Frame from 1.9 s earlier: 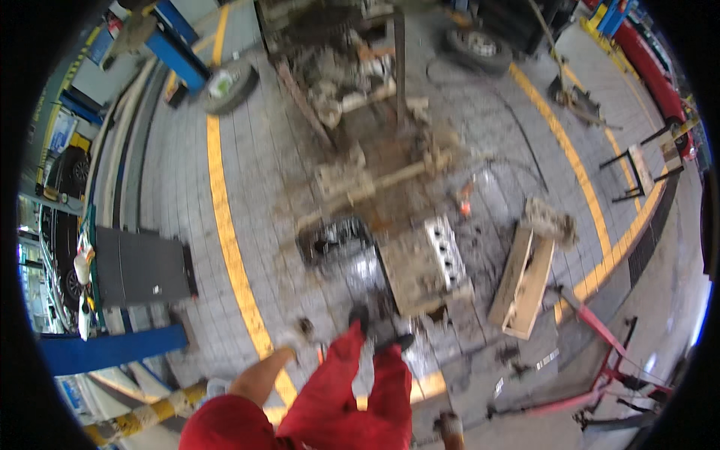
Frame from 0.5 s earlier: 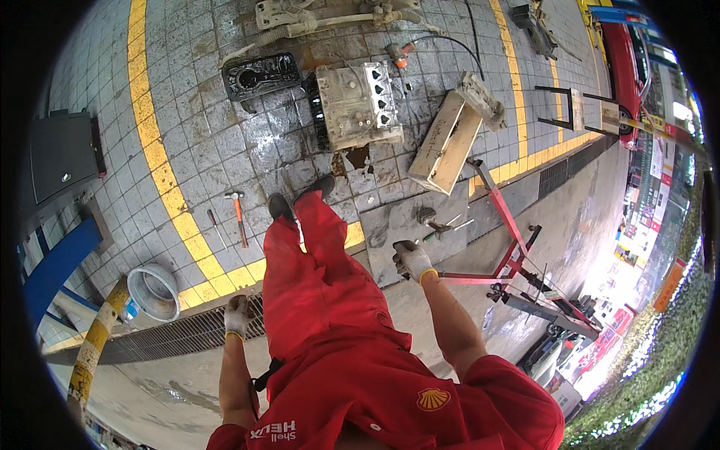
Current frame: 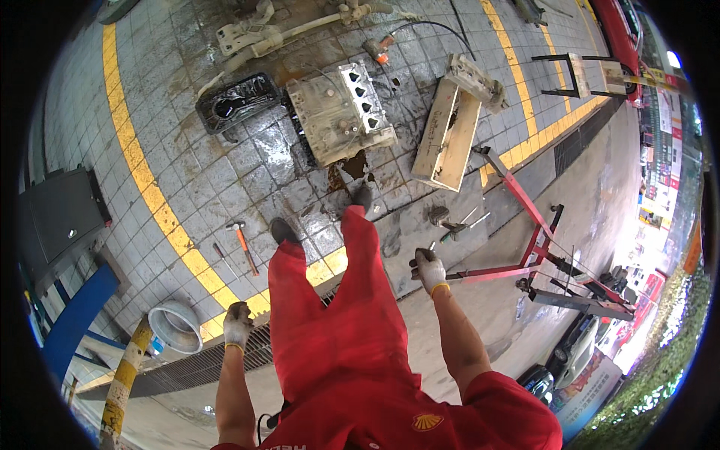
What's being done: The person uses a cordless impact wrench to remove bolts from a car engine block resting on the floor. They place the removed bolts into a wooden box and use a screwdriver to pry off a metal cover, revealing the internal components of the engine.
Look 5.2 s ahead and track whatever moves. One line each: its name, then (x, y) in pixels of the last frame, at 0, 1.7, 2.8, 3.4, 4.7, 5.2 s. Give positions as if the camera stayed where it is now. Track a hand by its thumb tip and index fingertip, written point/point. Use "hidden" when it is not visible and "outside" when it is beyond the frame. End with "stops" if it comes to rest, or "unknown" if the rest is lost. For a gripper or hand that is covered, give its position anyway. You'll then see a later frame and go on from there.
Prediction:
cordless impact wrench: (447, 223) (447, 223) (447, 223) (450, 225) (411, 255) (413, 252)
thick chrome deep socket: hidden (405, 162) (382, 215) (376, 219) hidden hidden
slim chrome socket extension: (479, 219) (479, 219) (479, 219) (475, 219) (417, 216) (421, 219)
left hand: (245, 305)/(246, 304) (371, 190)/(374, 182) (379, 220)/(384, 211) (380, 225)/(378, 225) (404, 220)/(396, 214) (409, 220)/(400, 214)
right hand: (418, 252)/(415, 252) (412, 167)/(415, 160) (390, 220)/(392, 216) (450, 220)/(453, 225) (401, 259)/(403, 257) (403, 255)/(406, 252)

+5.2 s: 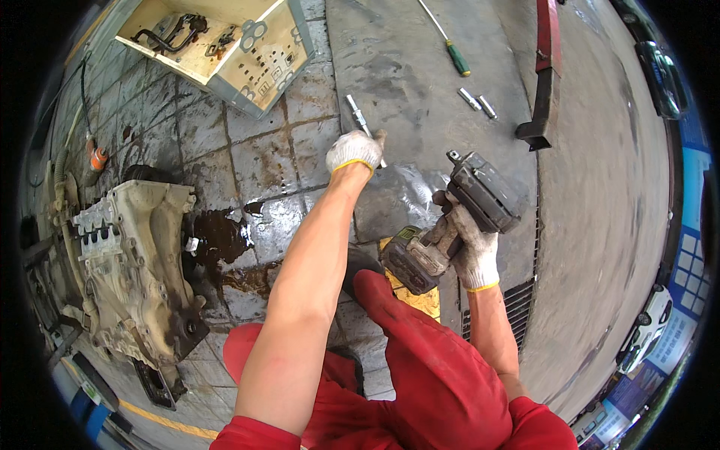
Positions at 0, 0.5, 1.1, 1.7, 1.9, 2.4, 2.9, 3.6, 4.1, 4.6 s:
cordless impact wrench: (459, 220) (430, 232) (281, 277) (192, 295) (187, 290) (177, 283) (172, 283) (175, 278) (190, 292) (187, 315)
thick chrome deep socket: hidden hidden (252, 216) (155, 239) (149, 232) (145, 231) (145, 232) (156, 230) (176, 223) (165, 248)
slim chrome socket extension: (361, 120) (394, 127) stops
left hand: (382, 134)/(366, 147) (380, 124)/(366, 134) (182, 176)/(218, 178) (152, 224)/(183, 215) (148, 217)/(173, 214) (144, 216)/(154, 204) (139, 221)/(159, 211) (142, 224)/(162, 207) (152, 224)/(167, 206) (169, 256)/(176, 251)
right hand: (456, 213)/(453, 193) (446, 214)/(443, 194) (313, 288)/(298, 259) (207, 270)/(206, 254) (197, 260)/(197, 250) (189, 254)/(191, 246) (187, 258)/(190, 252) (192, 260)/(195, 253) (217, 255)/(217, 249) (208, 272)/(202, 268)

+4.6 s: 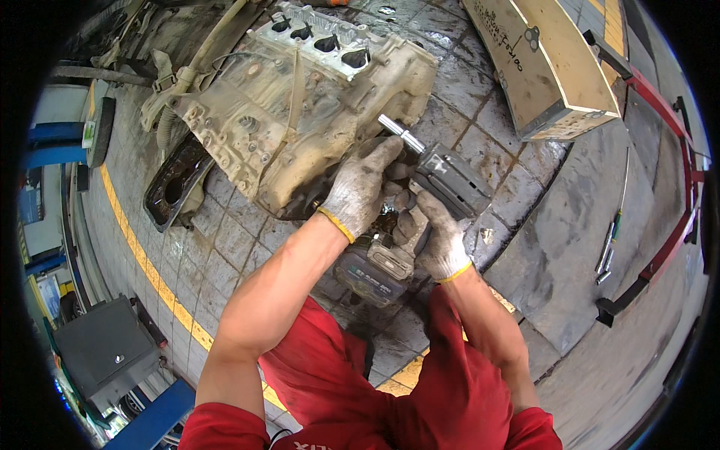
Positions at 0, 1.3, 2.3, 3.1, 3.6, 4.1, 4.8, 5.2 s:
cordless impact wrench: (422, 214) (417, 195) (460, 247) (398, 199) (399, 200) (399, 199) (402, 200) (406, 205)
thick chrome deep socket: (401, 133) (375, 118) (450, 173) (397, 140) (394, 139) (394, 140) (394, 141) (398, 148)
left hand: (398, 143)/(404, 146) (390, 113)/(382, 129) (427, 145)/(437, 149) (337, 192)/(346, 183) (375, 207)/(367, 217) (386, 166)/(383, 169) (370, 136)/(372, 143) (369, 132)/(374, 143)
right hand: (425, 194)/(407, 182) (397, 185)/(394, 177) (462, 234)/(451, 224) (400, 174)/(385, 175) (396, 175)/(388, 177) (395, 175)/(388, 180) (394, 178)/(387, 179) (402, 186)/(393, 184)

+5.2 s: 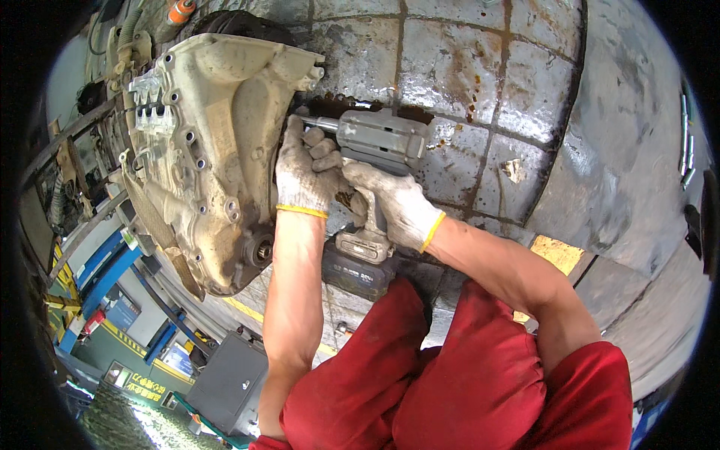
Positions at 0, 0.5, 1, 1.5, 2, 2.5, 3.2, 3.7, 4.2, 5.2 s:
cordless impact wrench: (371, 186) (391, 222) (362, 202) (353, 198) (361, 198) (382, 206) (366, 217) (353, 208) (350, 206) (344, 209)
thick chrome deep socket: (319, 123) (331, 164) (307, 143) (304, 141) (313, 141) (330, 143) (301, 153) (292, 151) stops
left hand: (292, 117)/(301, 127) (292, 161)/(304, 154) (306, 154)/(325, 162) (304, 138)/(322, 143) (300, 130)/(323, 141) (304, 134)/(316, 126) (287, 165)/(318, 174) (285, 147)/(306, 147) (274, 155)/(303, 138) (267, 152)/(294, 140)
right hand: (350, 169)/(344, 167) (373, 217)/(365, 232) (344, 188)/(339, 195) (332, 187)/(330, 185) (342, 191)/(342, 201) (369, 192)/(362, 197) (350, 204)/(345, 212) (337, 209)/(335, 199) (332, 216)/(328, 198) (322, 209)/(315, 198)

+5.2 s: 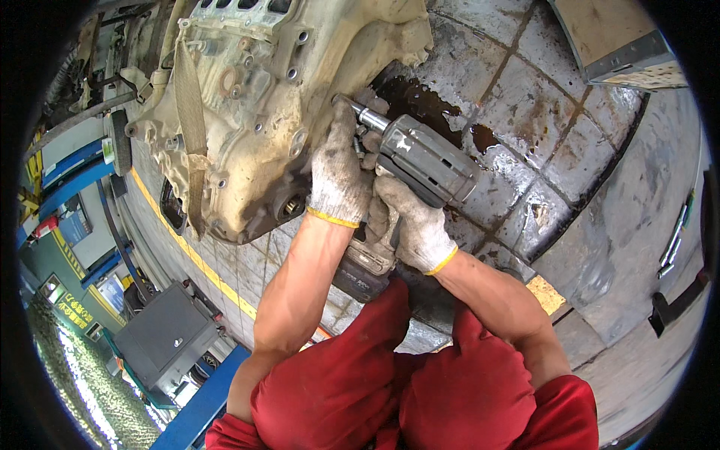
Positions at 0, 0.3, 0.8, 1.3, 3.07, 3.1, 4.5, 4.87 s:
cordless impact wrench: (403, 191) (405, 194) (436, 220) (620, 273) (692, 196) (694, 199) (693, 183) (693, 183)
thick chrome deep socket: (368, 116) (372, 118) (399, 152) (704, 223) hidden hidden hidden hidden
handful of steel bolts: (359, 146) (360, 146) (384, 158) (424, 64) hidden hidden hidden hidden
left hand: (340, 101)/(369, 103) (339, 101)/(368, 101) (352, 114)/(391, 110) outside/(482, 2) unknown
right hand: (383, 183)/(373, 169) (385, 186)/(377, 169) (416, 217)/(410, 205) (594, 260)/(601, 228) (692, 176)/(694, 179) (693, 179)/(695, 183) (628, 177)/(630, 158) (516, 29)/(504, 17)

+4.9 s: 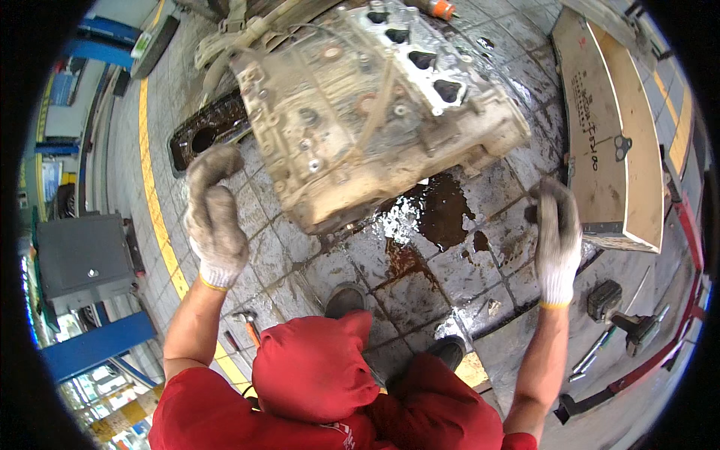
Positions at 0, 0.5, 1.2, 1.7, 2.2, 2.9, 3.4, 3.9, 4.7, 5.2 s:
cordless impact wrench: (624, 318) (624, 318) (624, 318) (624, 318) (624, 318) (624, 318) (624, 318) (621, 310) (586, 332) (576, 308)
green-handled long screwdriver: (615, 325) (615, 325) (615, 325) (615, 325) (615, 325) (615, 325) (615, 325) (615, 325) (615, 325) (631, 310)
dark-handled screwdriver: (233, 342) (233, 342) (233, 342) (233, 342) (238, 346) (223, 291) hidden hidden hidden hidden
left hand: (220, 194)/(230, 158) (251, 228)/(252, 209) (285, 259)/(291, 255) (308, 263)/(308, 250) (242, 349)/(238, 350) (226, 287)/(217, 280) (325, 200)/(332, 158) (301, 170)/(293, 134) (282, 163)/(276, 135) (259, 184)/(253, 152)
right hand: (546, 197)/(541, 184) (534, 65)/(536, 58) (543, 65)/(554, 75) (540, 85)/(521, 96) (569, 63)/(558, 65) (578, 46)/(555, 54) (681, 172)/(659, 153) (647, 305)/(639, 299) (610, 335)/(603, 328) (609, 318)/(607, 324)

